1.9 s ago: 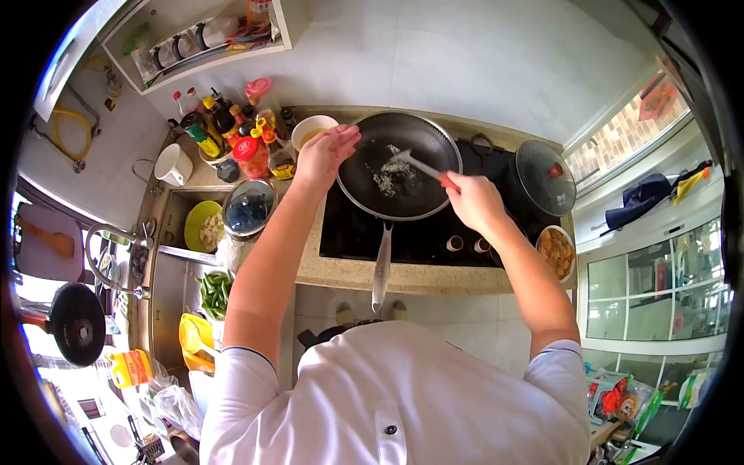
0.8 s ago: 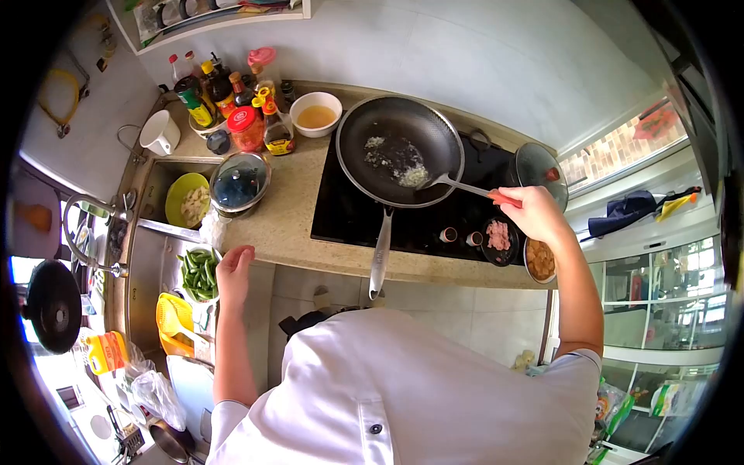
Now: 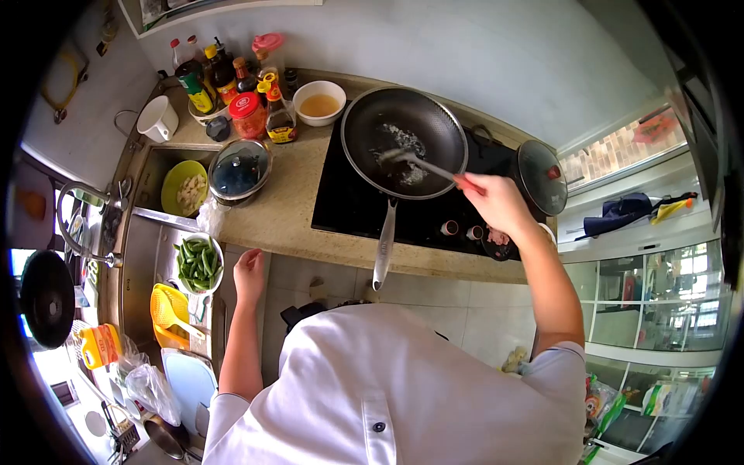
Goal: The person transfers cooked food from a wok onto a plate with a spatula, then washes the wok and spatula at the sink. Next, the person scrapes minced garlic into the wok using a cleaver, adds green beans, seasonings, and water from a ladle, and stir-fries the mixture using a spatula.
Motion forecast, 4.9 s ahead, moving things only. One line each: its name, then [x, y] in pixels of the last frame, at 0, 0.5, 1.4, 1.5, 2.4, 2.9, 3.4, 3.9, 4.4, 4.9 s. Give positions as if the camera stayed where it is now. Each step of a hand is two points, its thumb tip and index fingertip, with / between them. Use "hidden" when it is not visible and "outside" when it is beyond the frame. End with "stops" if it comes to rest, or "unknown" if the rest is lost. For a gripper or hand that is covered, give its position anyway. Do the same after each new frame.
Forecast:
metal spatula with red handle: [436, 170] [450, 171] [436, 138] [429, 139] [472, 169] [428, 148] [442, 139] [437, 150] [438, 159] [437, 170]
left hand: [260, 254]/[259, 251] [261, 264]/[261, 263] [264, 261]/[266, 260] [265, 259]/[267, 259] [248, 280]/[249, 278] [258, 327]/[253, 322] [279, 325]/[272, 322] [267, 280]/[261, 275] [259, 266]/[256, 261] [256, 271]/[252, 267]
right hand: [467, 188]/[463, 177] [485, 185]/[479, 176] [462, 157]/[460, 148] [455, 155]/[453, 145] [508, 179]/[502, 168] [460, 161]/[455, 150] [471, 159]/[467, 150] [465, 166]/[461, 156] [469, 179]/[468, 168] [468, 185]/[463, 176]

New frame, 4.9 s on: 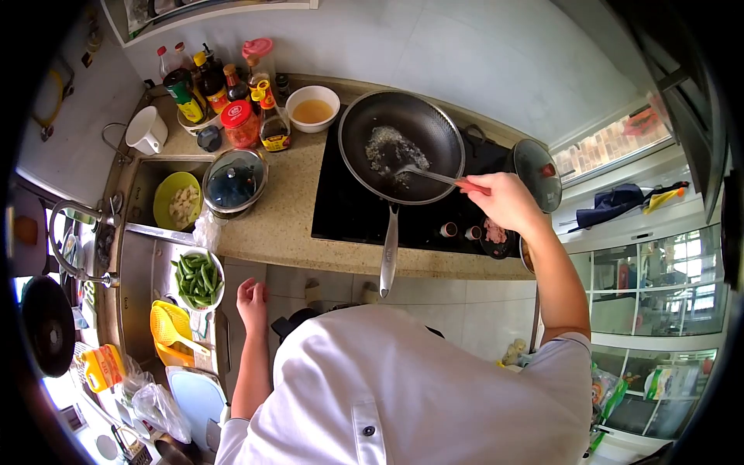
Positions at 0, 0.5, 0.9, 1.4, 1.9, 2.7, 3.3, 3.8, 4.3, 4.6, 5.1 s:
metal spatula with red handle: [439, 177] [464, 177] [425, 147] [443, 162] [455, 169] [434, 160] [410, 167] [410, 167] [443, 160] [468, 172] [491, 179]
white bowl with pink flower pattern: [199, 280] [199, 280] [199, 280] [199, 280] [199, 280] [199, 280] [195, 280] [202, 282] [198, 286] [191, 278] [320, 153]
green beans: [198, 280] [198, 280] [198, 280] [198, 280] [198, 280] [198, 280] [195, 279] [201, 283] [194, 286] [187, 277] [319, 149]
left hand: [258, 284]/[254, 279] [259, 289]/[256, 284] [259, 277]/[256, 272] [250, 228]/[256, 229] [409, 279]/[395, 269] [301, 255]/[303, 260] [215, 300]/[216, 294] [221, 305]/[222, 299] [213, 312]/[212, 304] [204, 313]/[199, 299] [294, 178]/[299, 181]
right hand: [471, 191]/[466, 182] [495, 189]/[490, 176] [455, 162]/[451, 153] [476, 193]/[479, 181] [489, 201]/[494, 187] [461, 182]/[470, 161] [243, 271]/[244, 255] [414, 187]/[421, 178] [479, 191]/[481, 175] [497, 195]/[498, 178] [512, 211]/[515, 195]

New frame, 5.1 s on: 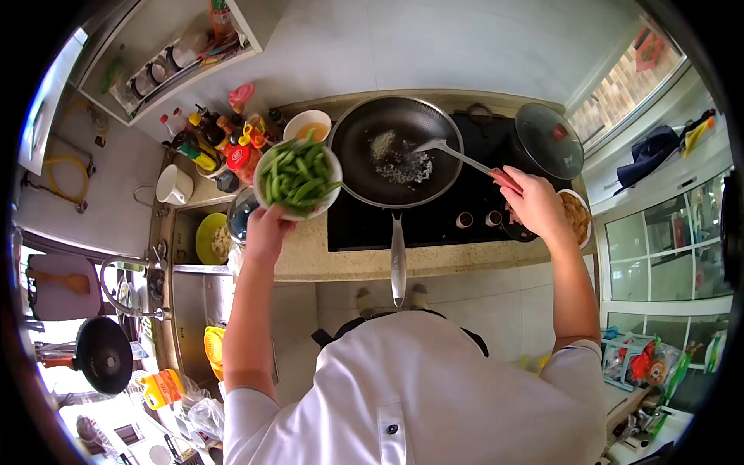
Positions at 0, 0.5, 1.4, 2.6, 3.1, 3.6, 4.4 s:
metal spatula with red handle: [467, 160] [473, 160] [393, 139] [419, 160] [442, 161] [400, 139] [403, 126]
white bowl with pink flower pattern: [298, 179] [330, 124] [291, 278] [307, 256] [302, 239] stops
green beans: [296, 176] [388, 157] [374, 145] [372, 154] [390, 172] [386, 149] [377, 149]
left hand: [281, 206]/[288, 207] [323, 130]/[316, 110] [282, 301]/[286, 295] [297, 277]/[302, 274] [296, 264]/[298, 267] [292, 279]/[297, 282] [284, 299]/[291, 302]
right hand: [506, 189]/[507, 170] [507, 191]/[507, 173] [441, 166]/[434, 151] [467, 170]/[461, 157] [491, 172]/[483, 160] [435, 148]/[429, 140] [447, 140]/[440, 128]

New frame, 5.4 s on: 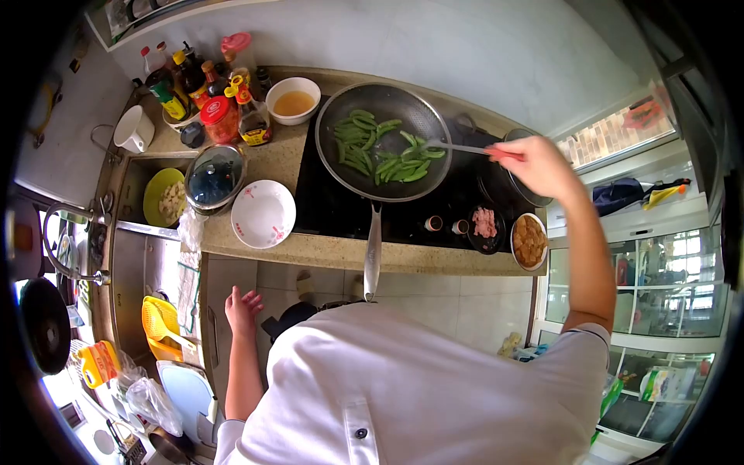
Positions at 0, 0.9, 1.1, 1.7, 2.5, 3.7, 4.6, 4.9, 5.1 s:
metal spatula with red handle: [465, 149] [456, 177] [410, 146] [459, 166] [429, 168] [430, 144] [452, 171] [411, 120] [432, 147]
green beans: [381, 149] [381, 151] [377, 140] [381, 146] [384, 156] [369, 142] [378, 144] [369, 131] [373, 143]
left hand: [234, 286]/[240, 289] [232, 293]/[238, 296] [232, 288]/[239, 291] [233, 300]/[241, 303] [233, 302]/[242, 306] [230, 305]/[239, 308] [233, 309]/[242, 312] stops
right hand: [502, 160]/[493, 152] [493, 182]/[484, 175] [446, 160]/[440, 149] [500, 170]/[488, 161] [464, 171]/[457, 165] [462, 155]/[458, 151] [486, 178]/[477, 170] [447, 144]/[443, 131] [467, 164]/[461, 155]

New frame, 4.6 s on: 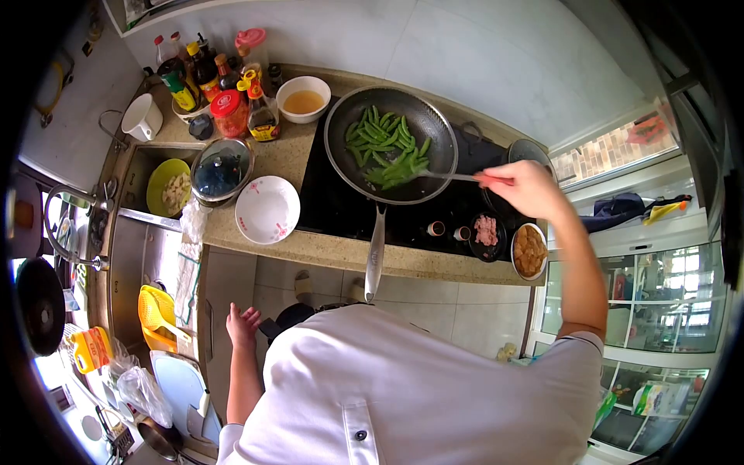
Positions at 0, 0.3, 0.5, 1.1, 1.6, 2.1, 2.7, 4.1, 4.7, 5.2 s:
metal spatula with red handle: [458, 177] [420, 125] [439, 153] [448, 153] [424, 146] stops
green beans: [386, 146] [377, 134] [380, 145] [387, 151] stops
sauce bottle with yellow flip cap and yellow label: [262, 114] [262, 114] [262, 114] [262, 114] [262, 114] [262, 114] [262, 114] [265, 116] [329, 178] [461, 192]
left hand: [231, 303]/[240, 307] [230, 301]/[238, 305] [230, 305]/[239, 308] [237, 310]/[245, 313] [208, 231]/[219, 234] [172, 142]/[181, 148] [150, 121]/[161, 130] [268, 99]/[265, 87] [300, 122]/[312, 96] [212, 233]/[216, 228]
right hand: [492, 185]/[483, 176] [455, 150]/[451, 137] [473, 170]/[468, 161] [489, 178]/[484, 164] [401, 251]/[408, 248] [255, 217]/[263, 205] [292, 219]/[298, 213] [253, 211]/[260, 208] [302, 160]/[322, 151] [443, 181]/[458, 176]

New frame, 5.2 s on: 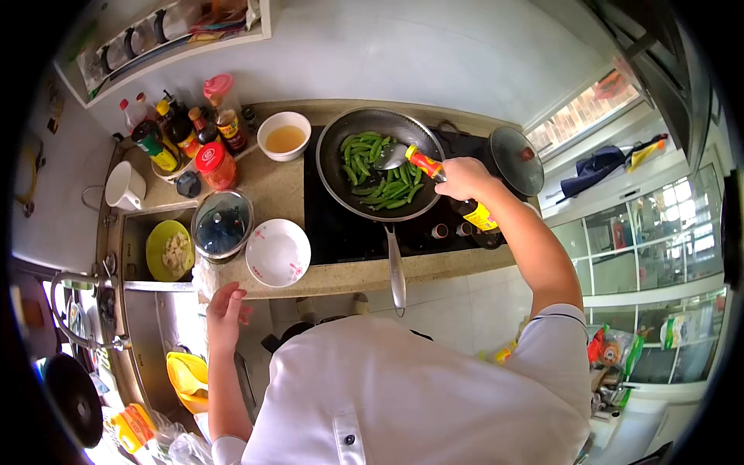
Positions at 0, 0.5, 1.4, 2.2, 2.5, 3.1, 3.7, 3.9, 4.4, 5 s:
metal spatula with red handle: [398, 156] [398, 156] [398, 156] [398, 156] [398, 156] [398, 156] [422, 163] [416, 163] [427, 191] [430, 184]
sauce bottle with yellow flip cap and yellow label: [458, 195] [436, 174] [472, 192] [431, 169] [299, 157] [247, 164] stops
left hand: [236, 292]/[237, 285] [229, 315]/[233, 309] [239, 295]/[244, 292] [224, 300]/[231, 296] [209, 298]/[217, 293] [184, 299]/[192, 297] [204, 285]/[212, 283] [223, 279]/[232, 278] [279, 283]/[286, 280] [274, 287]/[282, 285]
right hand: [441, 189]/[453, 180] [418, 170]/[431, 162] [457, 196]/[467, 185] [405, 151]/[417, 146] [281, 140]/[291, 134] [243, 165]/[262, 140] [472, 189]/[468, 168] [455, 186]/[452, 166] [469, 207]/[462, 195] [466, 204]/[461, 194]

